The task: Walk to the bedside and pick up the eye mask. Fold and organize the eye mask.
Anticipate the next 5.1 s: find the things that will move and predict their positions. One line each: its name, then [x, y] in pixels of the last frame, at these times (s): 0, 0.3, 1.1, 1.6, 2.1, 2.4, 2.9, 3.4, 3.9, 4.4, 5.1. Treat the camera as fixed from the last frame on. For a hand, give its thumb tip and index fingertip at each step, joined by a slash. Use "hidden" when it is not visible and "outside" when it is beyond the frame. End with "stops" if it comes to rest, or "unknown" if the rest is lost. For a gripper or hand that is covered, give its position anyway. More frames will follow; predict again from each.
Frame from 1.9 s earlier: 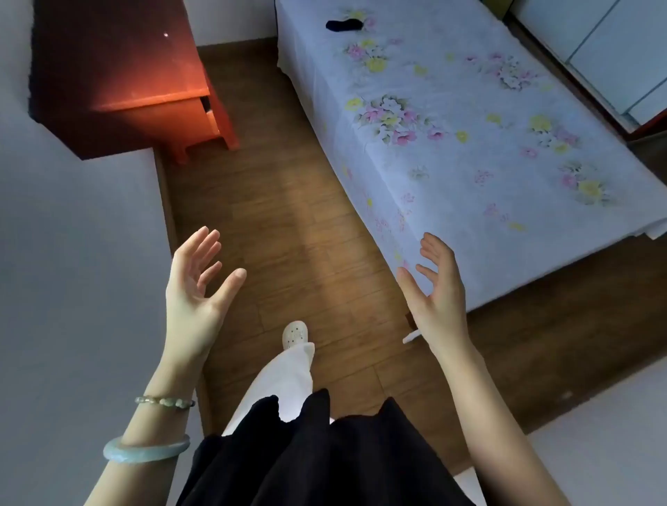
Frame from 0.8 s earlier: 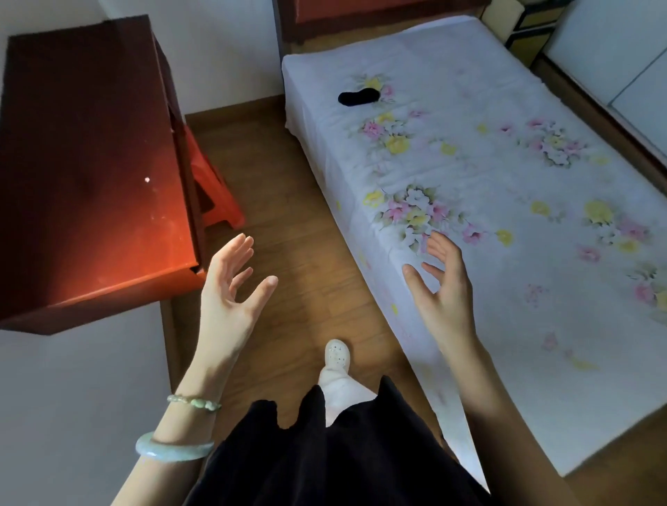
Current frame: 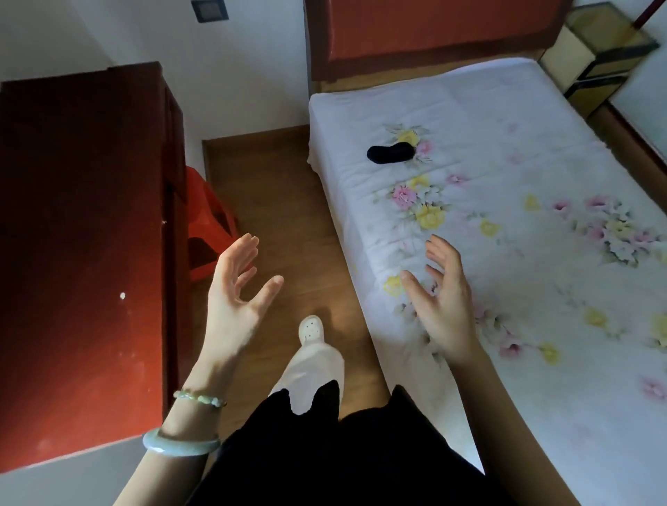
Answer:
black and blue eye mask: [391, 153] [391, 153] [391, 153] [391, 153] [391, 153] [391, 153] [391, 153] [393, 157] [391, 151] [391, 140] [389, 147]
left hand: [282, 277]/[254, 235] [265, 172]/[239, 133] [280, 59]/[269, 28] [321, 22]/outside [360, 14]/outside [375, 24]/[392, 11] [396, 102]/[410, 100] [404, 147]/[413, 147] [399, 135]/[402, 139] [379, 127]/[384, 125] [378, 147]/[390, 143]
right hand: [403, 273]/[428, 237] [382, 166]/[405, 134] [362, 63]/[383, 42] [384, 44]/[409, 29] [400, 36]/[427, 31] [400, 45]/[424, 48] [395, 117]/[410, 122] [381, 158]/[389, 166] [382, 160]/[386, 164] [404, 154]/[405, 151] [378, 147]/[389, 150]

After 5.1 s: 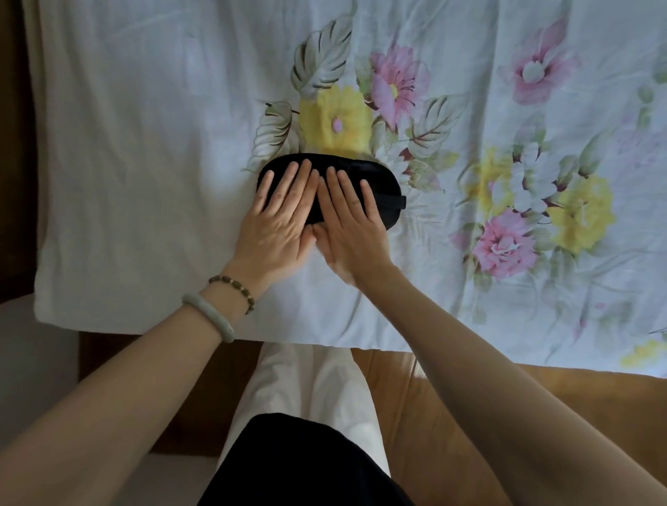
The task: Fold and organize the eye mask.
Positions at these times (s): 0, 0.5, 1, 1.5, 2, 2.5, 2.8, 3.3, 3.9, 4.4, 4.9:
black and blue eye mask: [329, 190] [324, 191] [334, 193] [333, 192] [331, 191] [362, 149] [335, 168] [337, 194] [333, 186] [332, 191] [337, 194]
left hand: [311, 220]/[310, 175] [299, 227]/[282, 169] [319, 241]/[304, 180] [361, 226]/[338, 166] [336, 234]/[321, 161] [363, 145]/[355, 122] [293, 143]/[296, 134] [307, 200]/[285, 153] [327, 221]/[318, 174] [301, 230]/[285, 179] [372, 232]/[349, 178]
right hand: [316, 223]/[327, 184] [347, 214]/[362, 169] [398, 205]/[409, 178] [398, 204]/[403, 196] [388, 201]/[391, 187] [425, 204]/[428, 173] [394, 204]/[387, 183] [384, 197]/[406, 154] [334, 219]/[345, 174] [362, 225]/[382, 179] [402, 207]/[416, 183]

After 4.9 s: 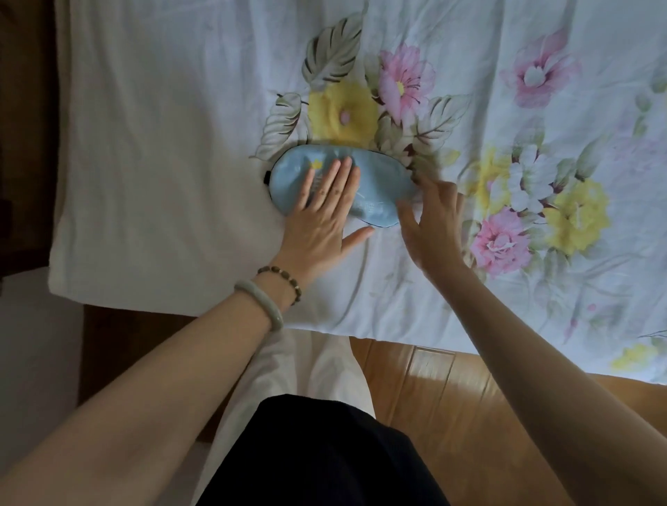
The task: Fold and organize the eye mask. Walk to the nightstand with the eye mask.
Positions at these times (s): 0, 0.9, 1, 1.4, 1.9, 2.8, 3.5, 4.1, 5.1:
black and blue eye mask: [341, 185] [308, 175] [309, 176] [307, 177] [311, 175] [314, 192] hidden hidden hidden
left hand: [372, 223]/[353, 170] [303, 239]/[269, 173] [308, 233]/[283, 172] [309, 233]/[284, 170] [310, 205]/[280, 154] [289, 210]/[277, 191] unknown
right hand: [403, 200]/[418, 178] [302, 221]/[300, 173] [305, 227]/[302, 177] [312, 204]/[316, 160] [317, 177]/[336, 130] [321, 202]/[328, 191] unknown

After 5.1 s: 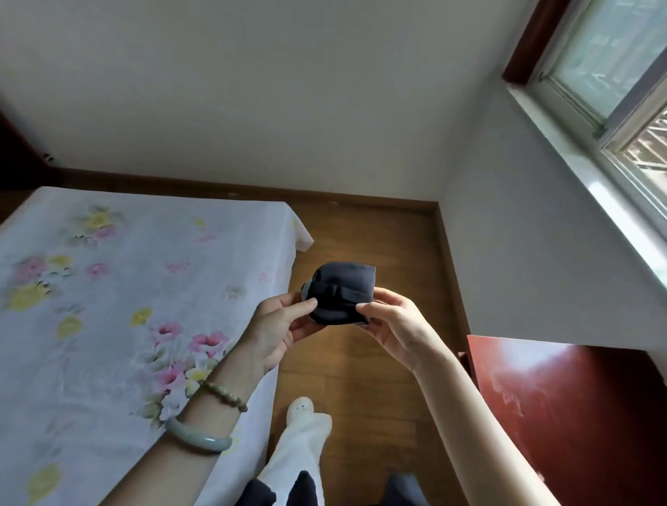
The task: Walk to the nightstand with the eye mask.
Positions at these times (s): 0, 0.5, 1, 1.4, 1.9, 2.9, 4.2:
black and blue eye mask: [340, 293] [334, 199] [354, 135] [355, 104] [325, 73] [242, 50] [60, 45]
left hand: [315, 302]/[322, 296] [316, 204]/[323, 203] [342, 140]/[347, 140] [346, 107]/[348, 108] [319, 77]/[319, 76] [241, 53]/[239, 53] [60, 49]/[59, 50]
right hand: [357, 311]/[352, 295] [346, 210]/[341, 201] [364, 142]/[362, 135] [365, 109]/[361, 105] [335, 75]/[330, 75] [250, 50]/[242, 50] [70, 45]/[61, 43]

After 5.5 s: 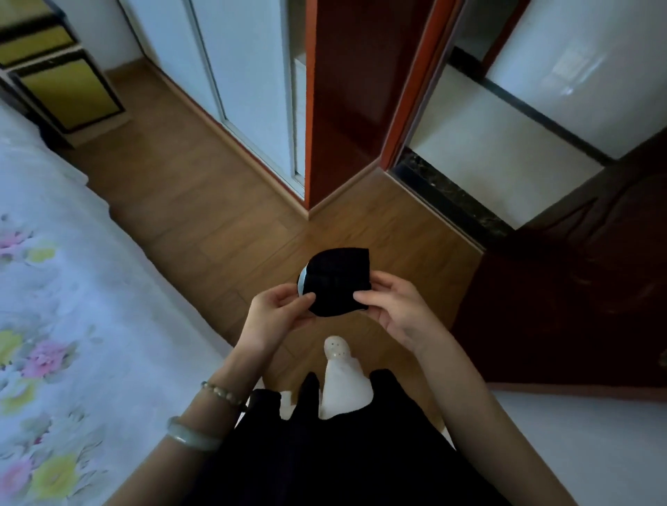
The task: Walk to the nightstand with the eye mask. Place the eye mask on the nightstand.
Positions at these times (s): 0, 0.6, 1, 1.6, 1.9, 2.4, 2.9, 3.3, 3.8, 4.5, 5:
black and blue eye mask: [335, 281] [252, 130] [166, 78] [44, 8] outside outside outside outside outside outside outside
left hand: [312, 293]/[316, 291] [238, 144]/[240, 142] [153, 92]/[153, 93] [29, 20]/[33, 22] outside outside outside outside outside outside outside
right hand: [353, 297]/[350, 273] [270, 132]/[259, 117] [182, 76]/[169, 63] [57, 2]/outside outside outside outside outside outside [2, 0]/[4, 1] outside

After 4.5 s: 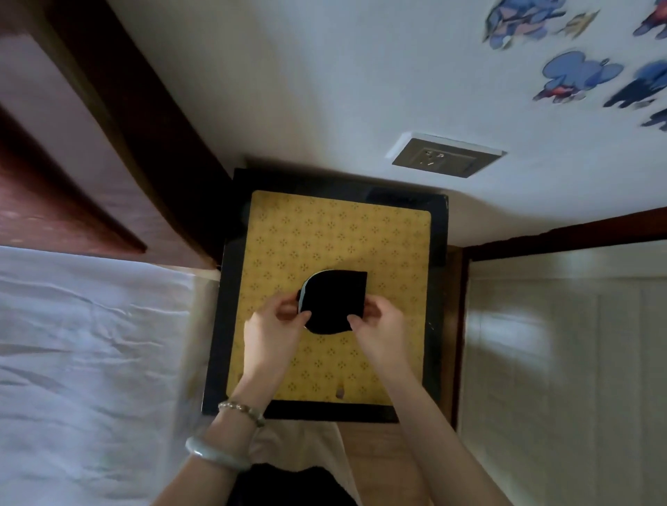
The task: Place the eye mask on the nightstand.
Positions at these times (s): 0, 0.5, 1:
left hand: [308, 310]/[301, 294] [319, 331]/[316, 277] [324, 335]/[323, 289]
right hand: [350, 314]/[356, 295] [348, 312]/[364, 274] [336, 320]/[351, 283]

